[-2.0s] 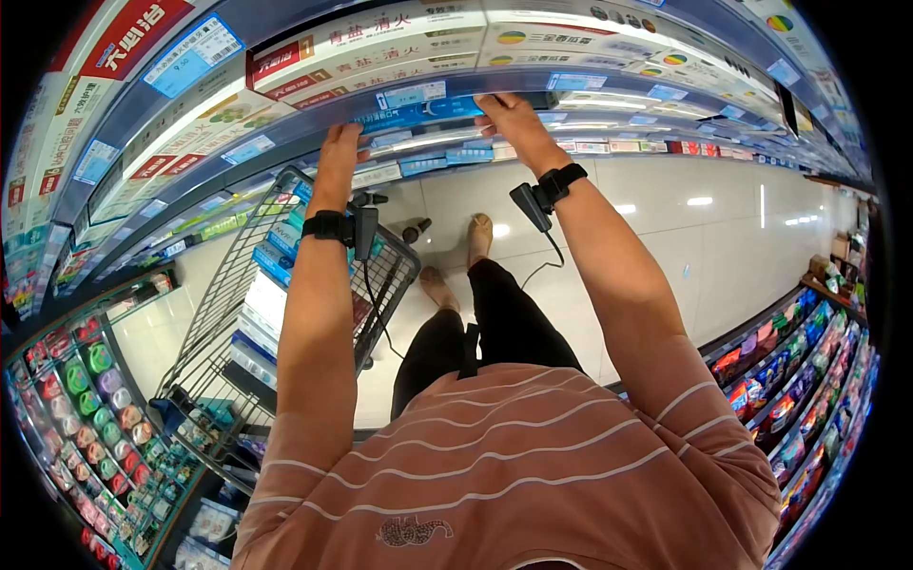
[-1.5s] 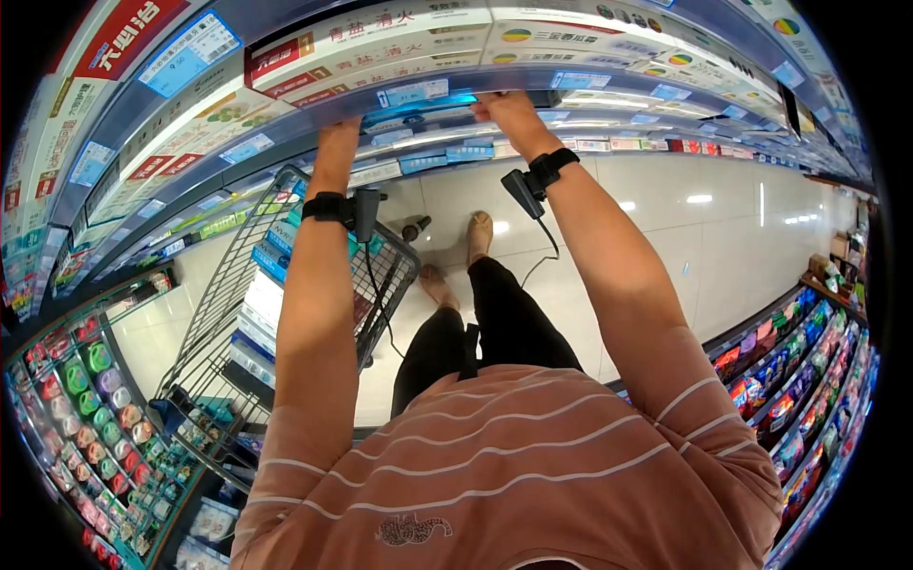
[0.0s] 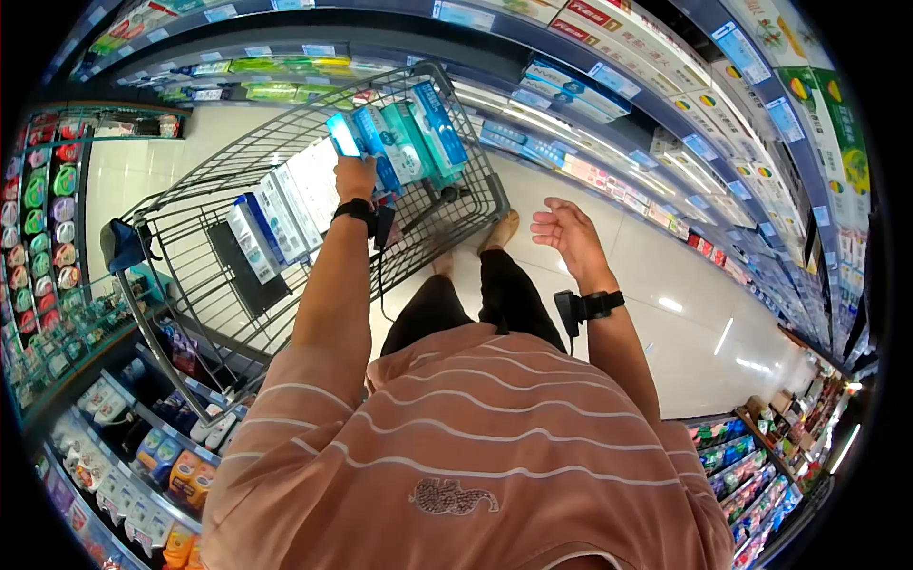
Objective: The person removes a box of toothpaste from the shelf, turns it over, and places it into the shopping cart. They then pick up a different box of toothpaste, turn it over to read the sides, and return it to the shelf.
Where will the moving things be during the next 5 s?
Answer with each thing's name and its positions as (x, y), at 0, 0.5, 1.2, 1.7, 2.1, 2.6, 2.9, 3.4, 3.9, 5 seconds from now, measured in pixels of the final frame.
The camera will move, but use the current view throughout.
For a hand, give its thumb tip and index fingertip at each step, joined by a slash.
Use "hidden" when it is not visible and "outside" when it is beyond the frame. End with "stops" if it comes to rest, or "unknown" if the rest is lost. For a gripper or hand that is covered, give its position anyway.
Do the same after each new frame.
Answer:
blue and white NVR toothpaste box: (348, 145) (349, 139) (349, 157) (352, 198) (344, 219) (355, 224) (403, 187) (573, 181) (624, 190) (592, 174)
left hand: (373, 157)/(345, 164) (367, 143)/(341, 146) (365, 159)/(352, 173) (359, 199)/(374, 203) (338, 212)/(351, 215) (331, 218)/(323, 210) (355, 192)/(354, 182) (501, 155)/(491, 127) (545, 116)/(544, 123) (509, 88)/(509, 127)
right hand: (557, 206)/(545, 203) (550, 218)/(538, 217) (521, 215)/(511, 215) (399, 199)/(397, 196) (390, 212)/(394, 216) (410, 212)/(410, 214) (488, 177)/(471, 165) (638, 206)/(620, 192) (688, 205)/(652, 180) (671, 195)/(619, 191)

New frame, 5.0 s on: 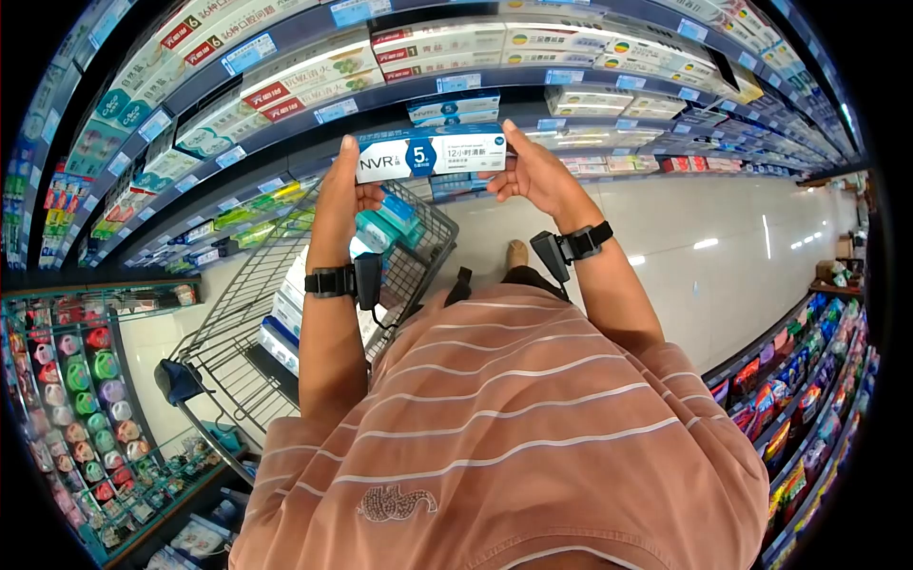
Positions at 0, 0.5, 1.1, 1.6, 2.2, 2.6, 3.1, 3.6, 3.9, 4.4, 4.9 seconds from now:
blue and white NVR toothpaste box: (431, 152) (444, 154) (461, 158) (465, 163) (464, 127) (461, 112) (459, 104) stops
blue and white NVR toothpaste box: (336, 231) (336, 231) (336, 231) (336, 231) (336, 231) (336, 231) (336, 231) (336, 231) (336, 231) (343, 237) (354, 232)
left hand: (348, 141)/(376, 163) (365, 141)/(389, 165) (396, 138)/(400, 178) (400, 144)/(408, 170) (409, 124)/(408, 135) (419, 108)/(399, 115) (419, 107)/(415, 109) (416, 113)/(411, 110) (398, 120)/(388, 121) (363, 242)/(356, 256) (362, 237)/(370, 250)
right hand: (510, 123)/(483, 152) (521, 127)/(497, 160) (528, 140)/(510, 183) (529, 148)/(516, 187) (515, 121)/(508, 127) (502, 107)/(500, 111) (499, 97)/(497, 103) (496, 96)/(494, 98) (511, 111)/(509, 110) (509, 185)/(501, 191) (495, 199)/(487, 204)

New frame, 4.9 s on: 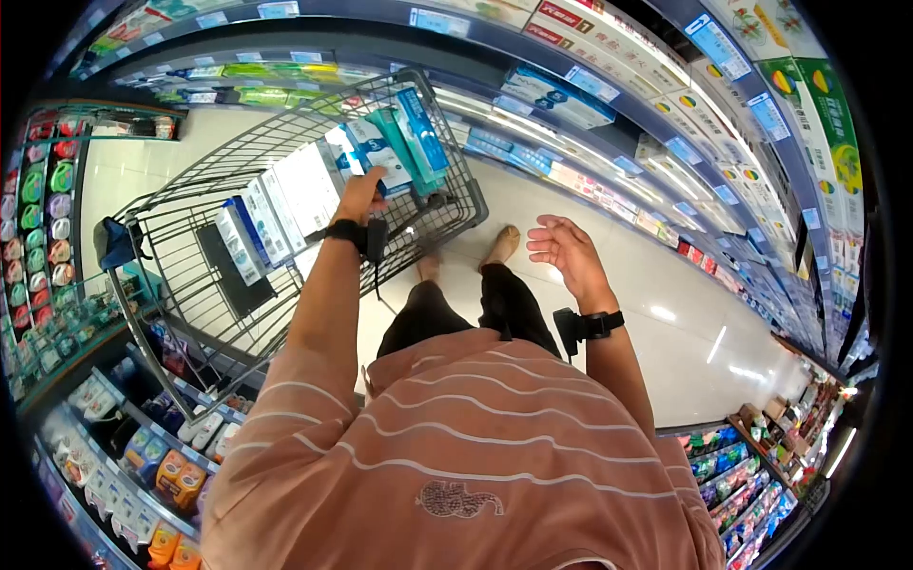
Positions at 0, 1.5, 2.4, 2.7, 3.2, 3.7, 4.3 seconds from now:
blue and white NVR toothpaste box: (374, 154) (492, 187) (495, 183) (495, 184) (495, 190) (499, 196) (503, 194)
left hand: (382, 168)/(381, 183) (416, 129)/(431, 116) (417, 125)/(427, 140) (417, 127)/(426, 147) (421, 135)/(428, 152) (419, 131)/(431, 157) (425, 134)/(430, 164)
right hand: (553, 225)/(539, 221) (568, 210)/(526, 210) (582, 193)/(535, 205) (584, 194)/(534, 209) (585, 199)/(533, 215) stops

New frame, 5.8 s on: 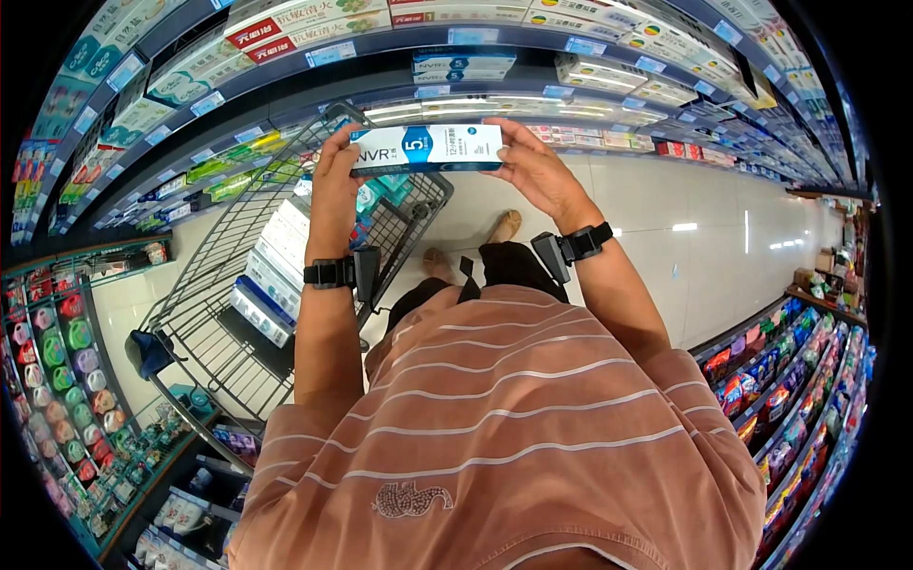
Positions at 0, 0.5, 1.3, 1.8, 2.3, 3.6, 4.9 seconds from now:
blue and white NVR toothpaste box: (425, 147) (453, 130) (475, 104) (473, 77) (471, 63) (463, 61) (463, 61)
blue and white NVR toothpaste box: hidden hidden (352, 128) (352, 128) (352, 128) hidden (351, 165)
left hand: (352, 148)/(360, 126) (383, 112)/(403, 120) (418, 79)/(423, 106) (426, 63)/(416, 77) (427, 53)/(421, 63) (392, 59)/(385, 65) (355, 181)/(349, 185)
right hand: (503, 151)/(487, 123) (528, 116)/(509, 118) (533, 89)/(524, 113) (523, 69)/(519, 79) (515, 57)/(509, 61) (523, 65)/(518, 68) (485, 131)/(477, 137)

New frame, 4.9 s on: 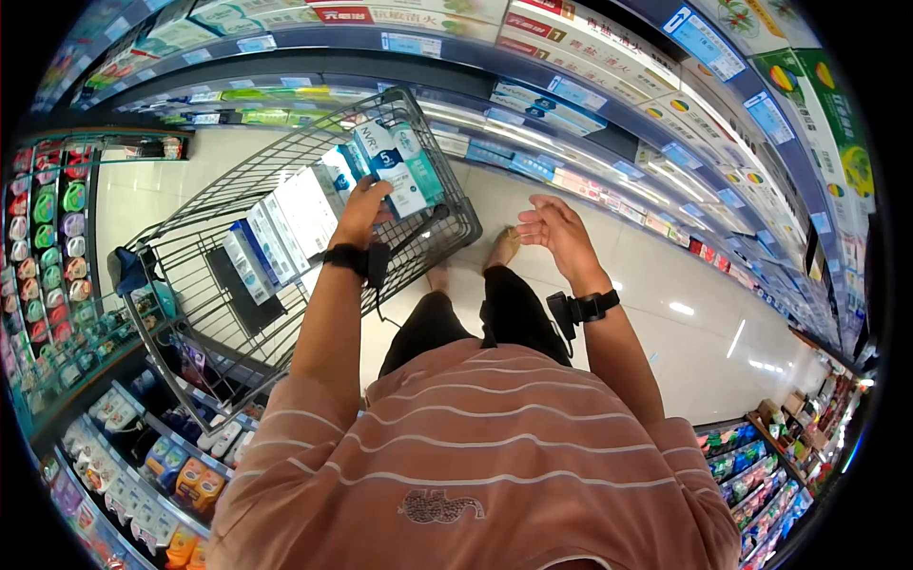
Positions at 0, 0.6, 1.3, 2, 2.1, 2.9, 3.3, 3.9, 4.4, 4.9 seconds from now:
blue and white NVR toothpaste box: (389, 165) (368, 171) (480, 232) (487, 229) (482, 228) (475, 226) (462, 227) (469, 224) (467, 218) (508, 204)
left hand: (388, 186)/(380, 182) (372, 214)/(384, 182) (366, 177)/(404, 182) (369, 191)/(406, 199) (363, 192)/(401, 201) (364, 203)/(398, 180) (370, 224)/(382, 163) (384, 232)/(383, 176) (366, 197)/(384, 172) (435, 177)/(445, 150)
right hand: (541, 203)/(531, 200) (450, 226)/(439, 200) (583, 263)/(554, 268) (592, 248)/(557, 261) (588, 244)/(553, 257) (574, 235)/(544, 232) (566, 252)/(538, 235) (561, 275)/(560, 261) (557, 263)/(559, 239) (570, 242)/(564, 219)

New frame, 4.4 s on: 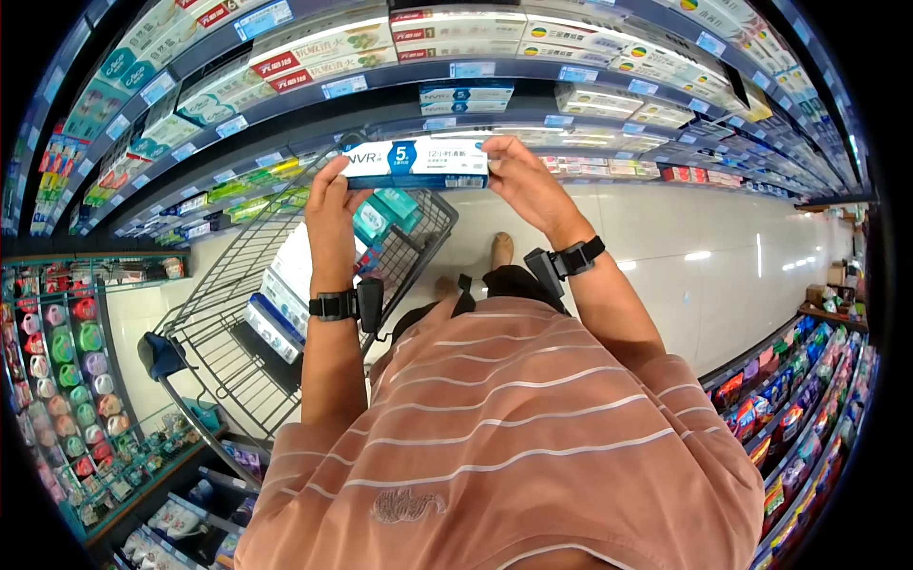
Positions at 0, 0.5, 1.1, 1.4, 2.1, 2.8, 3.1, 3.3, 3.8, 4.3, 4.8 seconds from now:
blue and white NVR toothpaste box: (415, 162) (452, 160) (471, 131) (471, 112) (472, 92) (468, 97) (465, 98) (465, 100) (463, 92) stops
left hand: (341, 177)/(349, 160) (389, 157)/(391, 143) (428, 127)/(422, 120) (427, 98)/(422, 101) (429, 84)/(428, 87) (419, 101)/(420, 92) (420, 105)/(418, 99) (424, 101)/(422, 94) (428, 86)/(422, 91) (415, 213)/(396, 206) (403, 247)/(391, 239)
right hand: (493, 164)/(486, 147) (513, 168)/(505, 159) (518, 134)/(514, 128) (516, 110)/(512, 116) (511, 87)/(506, 89) (507, 88)/(505, 88) (503, 89)/(502, 88) (502, 88)/(502, 87) (509, 85)/(508, 90) (433, 177)/(434, 181) (408, 194)/(411, 197)

